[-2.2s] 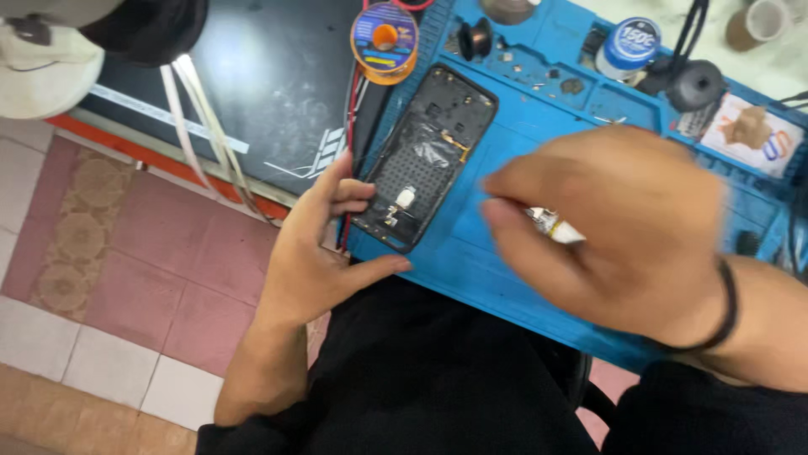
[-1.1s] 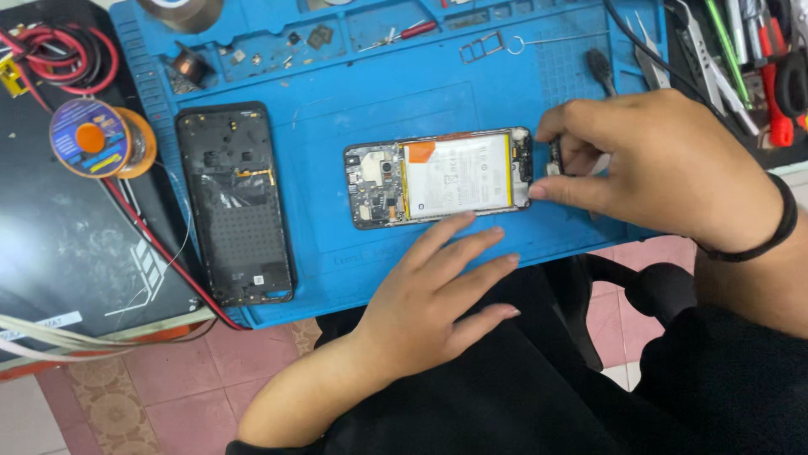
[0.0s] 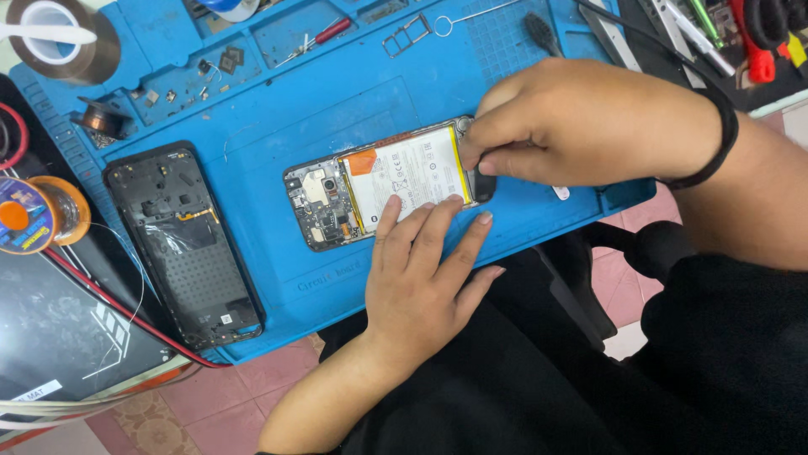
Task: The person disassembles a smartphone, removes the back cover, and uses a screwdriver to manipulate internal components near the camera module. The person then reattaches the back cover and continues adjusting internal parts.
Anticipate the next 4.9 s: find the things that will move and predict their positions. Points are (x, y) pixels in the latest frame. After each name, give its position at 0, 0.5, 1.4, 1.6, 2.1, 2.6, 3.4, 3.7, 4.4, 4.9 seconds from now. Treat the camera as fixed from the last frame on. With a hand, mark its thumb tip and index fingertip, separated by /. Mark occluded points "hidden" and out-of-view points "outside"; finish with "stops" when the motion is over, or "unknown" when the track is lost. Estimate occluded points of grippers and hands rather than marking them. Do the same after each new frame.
small black speaker module: (484, 181) (475, 181) (464, 170) (463, 174) stops
left hand: (498, 271)/(484, 218) (495, 271)/(481, 216) (490, 268)/(469, 209) (489, 267)/(467, 206) (490, 264)/(469, 201) (490, 264)/(469, 202) (490, 257)/(469, 200) (490, 257)/(470, 201) (489, 270)/(475, 213) (475, 285)/(462, 255)
right hand: (484, 174)/(471, 165) (477, 172)/(468, 156) (471, 190)/(461, 160) (470, 189)/(462, 161) (492, 180)/(480, 152) (499, 176)/(471, 152) (488, 181)/(461, 150) (480, 184)/(462, 151) (491, 202)/(464, 171) (472, 206)/(458, 164)

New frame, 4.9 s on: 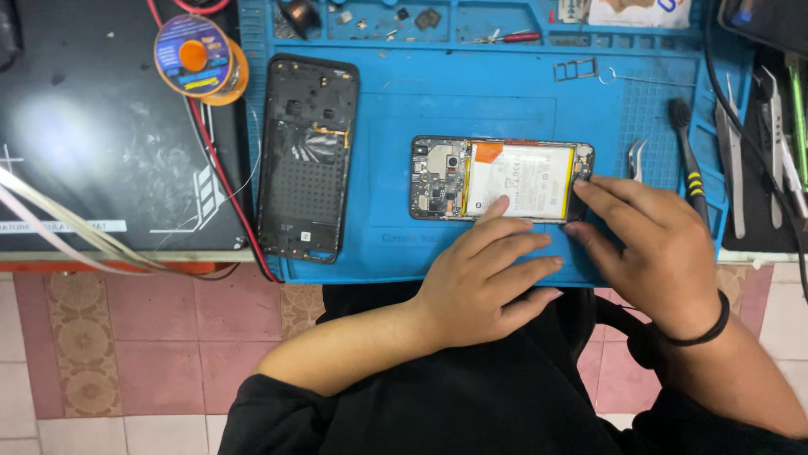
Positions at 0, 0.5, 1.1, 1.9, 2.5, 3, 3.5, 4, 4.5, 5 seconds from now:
smartphone body with exposed battery: (502, 179) (502, 179) (502, 179) (502, 179) (502, 179) (502, 179) (509, 167) (529, 152) (491, 169) (488, 169)
black phone mid-frame: (308, 158) (308, 158) (308, 158) (291, 157) (441, 159) (365, 199) (364, 195) (388, 198) (412, 189) (454, 193)
left hand: (549, 297)/(556, 265) (549, 290)/(539, 269) (547, 297)/(537, 270) (539, 293)/(528, 266) (353, 243)/(404, 156) (391, 347)/(352, 150) (400, 354)/(365, 158) (421, 358)/(394, 171) (443, 343)/(431, 188) (478, 349)/(460, 181)
right hand: (569, 227)/(581, 185) (498, 177)/(497, 150) (362, 197)/(334, 183) (353, 194)/(342, 190) (504, 228)/(515, 221) (501, 226)/(486, 185) (529, 217)/(526, 114) (514, 211)/(591, 141) (498, 219)/(554, 147) (549, 202)/(555, 162)

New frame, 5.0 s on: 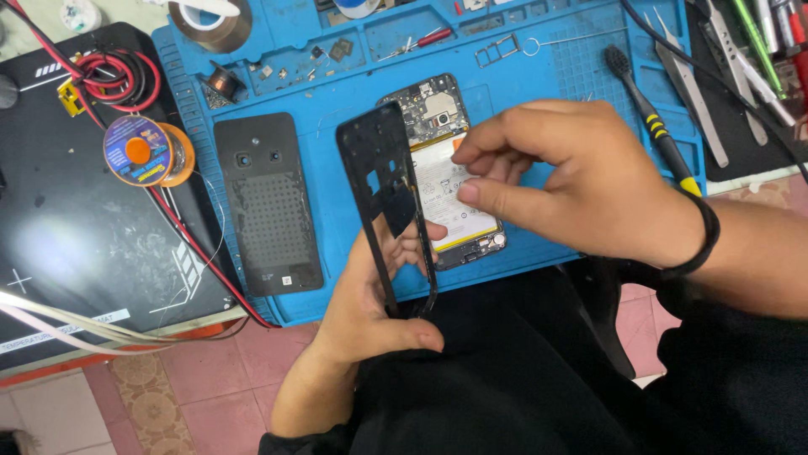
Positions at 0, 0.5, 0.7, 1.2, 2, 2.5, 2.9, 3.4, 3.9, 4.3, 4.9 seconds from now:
black phone mid-frame: (391, 209) (397, 210) (406, 212) (405, 201) (407, 165) (419, 164) (417, 166) (417, 168) (414, 170) (412, 171) (419, 166)
left hand: (437, 350)/(403, 195) (449, 340)/(410, 198) (461, 342)/(425, 204) (469, 317)/(424, 191) (469, 262)/(400, 165) (479, 259)/(408, 165) (476, 257)/(409, 167) (478, 258)/(408, 170) (473, 258)/(400, 163) (472, 258)/(387, 156) (479, 252)/(407, 158)
right hand: (468, 198)/(463, 160) (412, 211)/(403, 181) (412, 210)/(414, 181) (429, 161)/(436, 133) (448, 164)/(452, 149) (433, 183)/(426, 153) (434, 193)/(429, 166) (431, 188)/(424, 154) (428, 193)/(426, 162) (426, 197)/(417, 154) (427, 191)/(422, 144)

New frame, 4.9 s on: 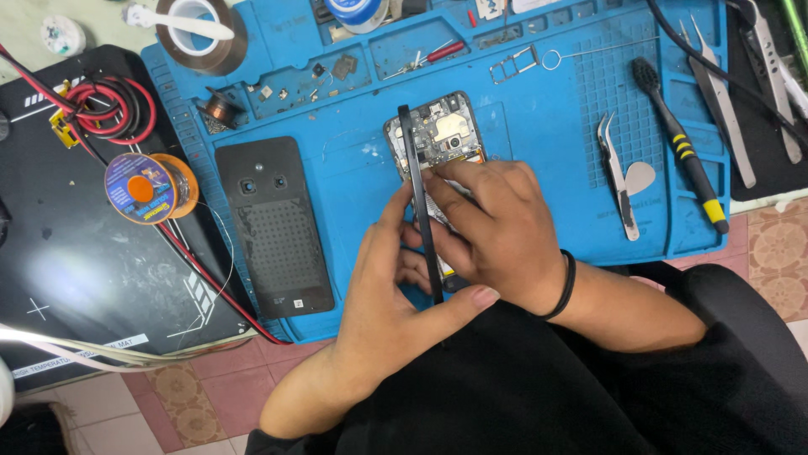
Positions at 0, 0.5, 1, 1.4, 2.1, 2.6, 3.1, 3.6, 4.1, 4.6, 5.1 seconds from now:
black phone mid-frame: (422, 206) (418, 206) (410, 206) (419, 202) (410, 200) (404, 194) (402, 197) (406, 197) (414, 194) (414, 193) (405, 190)
left hand: (487, 301)/(408, 186) (481, 301)/(406, 190) (474, 298)/(402, 191) (480, 295)/(402, 186) (470, 294)/(401, 183) (463, 287)/(396, 179) (460, 292)/(401, 180) (461, 292)/(407, 181) (468, 291)/(405, 179) (469, 289)/(404, 178) (465, 284)/(397, 179)
right hand: (430, 223)/(425, 176) (427, 223)/(421, 170) (422, 225)/(413, 172) (416, 222)/(418, 170) (405, 227)/(413, 170) (406, 227)/(413, 164) (396, 235)/(411, 170) (393, 243)/(415, 172) (390, 242)/(419, 164) (390, 242)/(420, 163) (395, 232)/(420, 162)

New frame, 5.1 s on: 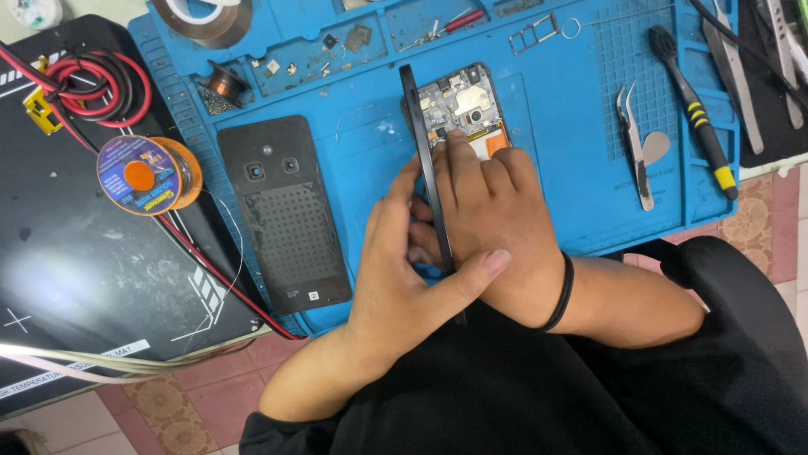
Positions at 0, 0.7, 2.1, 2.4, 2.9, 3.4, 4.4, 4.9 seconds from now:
smartphone body with exposed battery: (466, 164) (470, 173) hidden (424, 117) (452, 106) (468, 97) (437, 132) (452, 123)
black phone mid-frame: (428, 172) (435, 178) (421, 128) (382, 123) (414, 103) (403, 107) (415, 126) (436, 121)
left hand: (496, 267)/(416, 161) (506, 268)/(421, 159) (528, 208)/(456, 128) (469, 204)/(343, 113) (506, 182)/(384, 81) (498, 197)/(369, 77) (517, 264)/(385, 81) (510, 240)/(426, 94)
right hand: (413, 217)/(440, 142) (471, 209)/(489, 137) unknown

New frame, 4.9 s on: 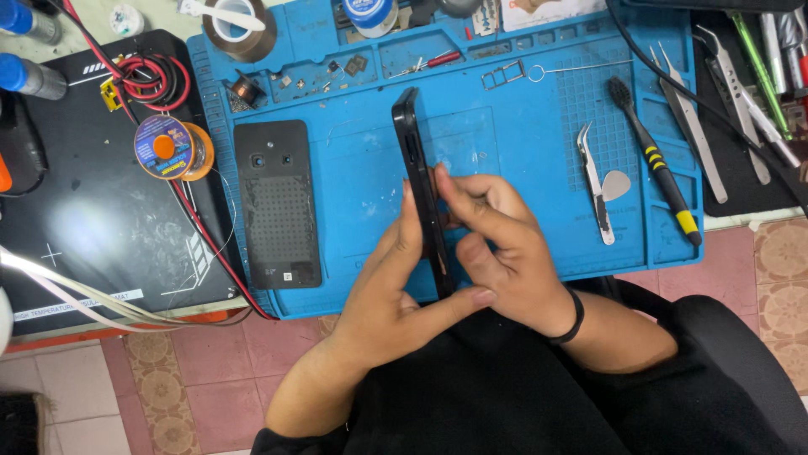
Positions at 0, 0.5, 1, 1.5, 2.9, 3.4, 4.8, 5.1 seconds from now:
smartphone body with exposed battery: (431, 202) (439, 195) (463, 211) (463, 227) (407, 182) (401, 183) (401, 168) (397, 165)
black phone mid-frame: (422, 200) (435, 192) (461, 207) (457, 222) (407, 179) (403, 180) (403, 168) (400, 165)
left hand: (481, 301)/(409, 181) (436, 261)/(422, 190) (445, 267)/(432, 201) (445, 270)/(437, 211) (418, 246)/(389, 153) (411, 242)/(384, 156) (410, 217)/(397, 153) (408, 211)/(394, 151)
right hand: (444, 246)/(439, 176) (507, 193)/(513, 131) (514, 167)/(519, 125) (468, 231)/(460, 171) (438, 236)/(504, 222) (432, 251)/(492, 249) (430, 256)/(490, 260) (433, 252)/(492, 262)

